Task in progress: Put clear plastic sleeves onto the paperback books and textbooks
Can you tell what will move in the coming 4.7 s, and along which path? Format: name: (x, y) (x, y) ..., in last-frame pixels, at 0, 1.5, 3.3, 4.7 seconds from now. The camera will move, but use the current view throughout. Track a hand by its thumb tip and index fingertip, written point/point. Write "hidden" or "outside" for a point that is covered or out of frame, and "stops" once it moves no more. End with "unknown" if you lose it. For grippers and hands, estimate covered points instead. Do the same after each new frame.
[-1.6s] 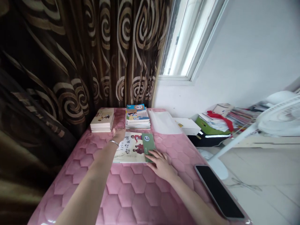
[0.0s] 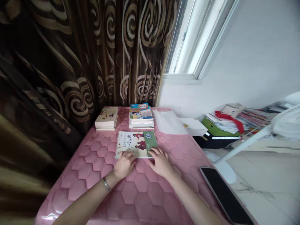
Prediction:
green and cream paperback book: (136, 144) (137, 144) (138, 154) (96, 153)
left hand: (134, 161)/(137, 160) (119, 157)/(121, 159) unknown
right hand: (150, 160)/(147, 153) (150, 140)/(148, 138) (153, 157)/(156, 163) (108, 159)/(108, 160)

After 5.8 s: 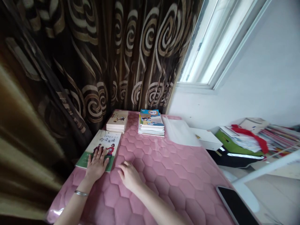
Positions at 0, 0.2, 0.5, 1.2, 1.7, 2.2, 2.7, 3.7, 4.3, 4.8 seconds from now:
clear plastic book sleeve: hidden hidden hidden (182, 130) (171, 157) (158, 163) (159, 165) (152, 163) (158, 166) (156, 164)
left hand: (106, 159)/(105, 150) (110, 163)/(107, 151) (118, 161)/(120, 151) (136, 154)/(136, 148) (136, 152)/(137, 150) (143, 160)/(145, 157) (165, 198)/(164, 177) (108, 169)/(99, 164) (155, 186)/(153, 168) (155, 187)/(155, 168)
right hand: (121, 170)/(118, 167) (145, 176)/(141, 170) (155, 177)/(150, 170) (173, 137)/(175, 133) (162, 166)/(155, 159) (158, 176)/(154, 174) (176, 169)/(177, 165) (171, 170)/(171, 169) (180, 175)/(183, 172) (157, 132)/(156, 127)

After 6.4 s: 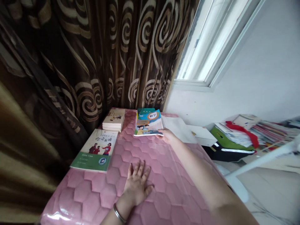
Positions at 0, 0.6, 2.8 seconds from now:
blue math textbook: (149, 123) (166, 168) (164, 170)
left hand: (153, 187)/(151, 167) (141, 178)/(144, 164) (145, 178)/(145, 166)
right hand: (157, 129)/(157, 128) (181, 181)/(180, 179) unknown

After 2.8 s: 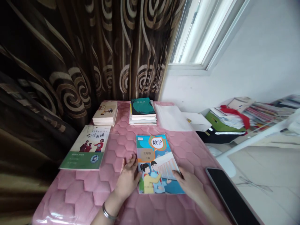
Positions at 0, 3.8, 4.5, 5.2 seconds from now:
clear plastic book sleeve: (148, 156) hidden (145, 139) (140, 139)
blue math textbook: (158, 162) (151, 178) (150, 176) (147, 173)
left hand: (139, 172)/(139, 160) (148, 161)/(152, 151) stops

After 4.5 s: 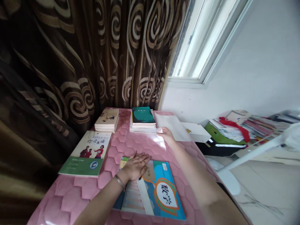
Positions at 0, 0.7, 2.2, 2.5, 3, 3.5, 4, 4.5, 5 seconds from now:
clear plastic book sleeve: (145, 147) (140, 146) (142, 147) (142, 147) (142, 147) (142, 147) (142, 147) (142, 147) (139, 143)
blue math textbook: (149, 186) (146, 183) (147, 185) (146, 183) (141, 184) (141, 185) (140, 182) (142, 184) (139, 186)
left hand: (146, 168)/(151, 158) (147, 168)/(151, 157) (122, 161)/(121, 163) (122, 160)/(120, 161) (117, 161)/(116, 160) (117, 162)/(122, 158) (117, 162)/(122, 158) (113, 155)/(117, 160) (120, 148)/(119, 149)
right hand: (155, 132)/(157, 129) (145, 136)/(146, 137) unknown

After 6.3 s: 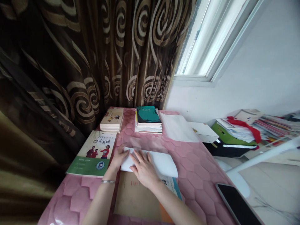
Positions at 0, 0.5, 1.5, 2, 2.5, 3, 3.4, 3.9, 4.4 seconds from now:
clear plastic book sleeve: (145, 143) (147, 144) (152, 147) (149, 148) (146, 147) (146, 147) (147, 145) stops
left hand: (130, 151)/(128, 145) (128, 152)/(127, 146) (128, 155)/(125, 160) (129, 155)/(127, 154) (128, 157)/(125, 152) (127, 156)/(125, 147) (126, 155)/(125, 149) (126, 154)/(125, 150) (126, 154)/(124, 157)
right hand: (131, 167)/(130, 155) (165, 150)/(167, 145) (171, 162)/(172, 158) (168, 161)/(173, 152) (129, 175)/(127, 163) (129, 173)/(126, 161) (135, 172)/(132, 162) (168, 158)/(170, 154) (170, 157)/(171, 160)

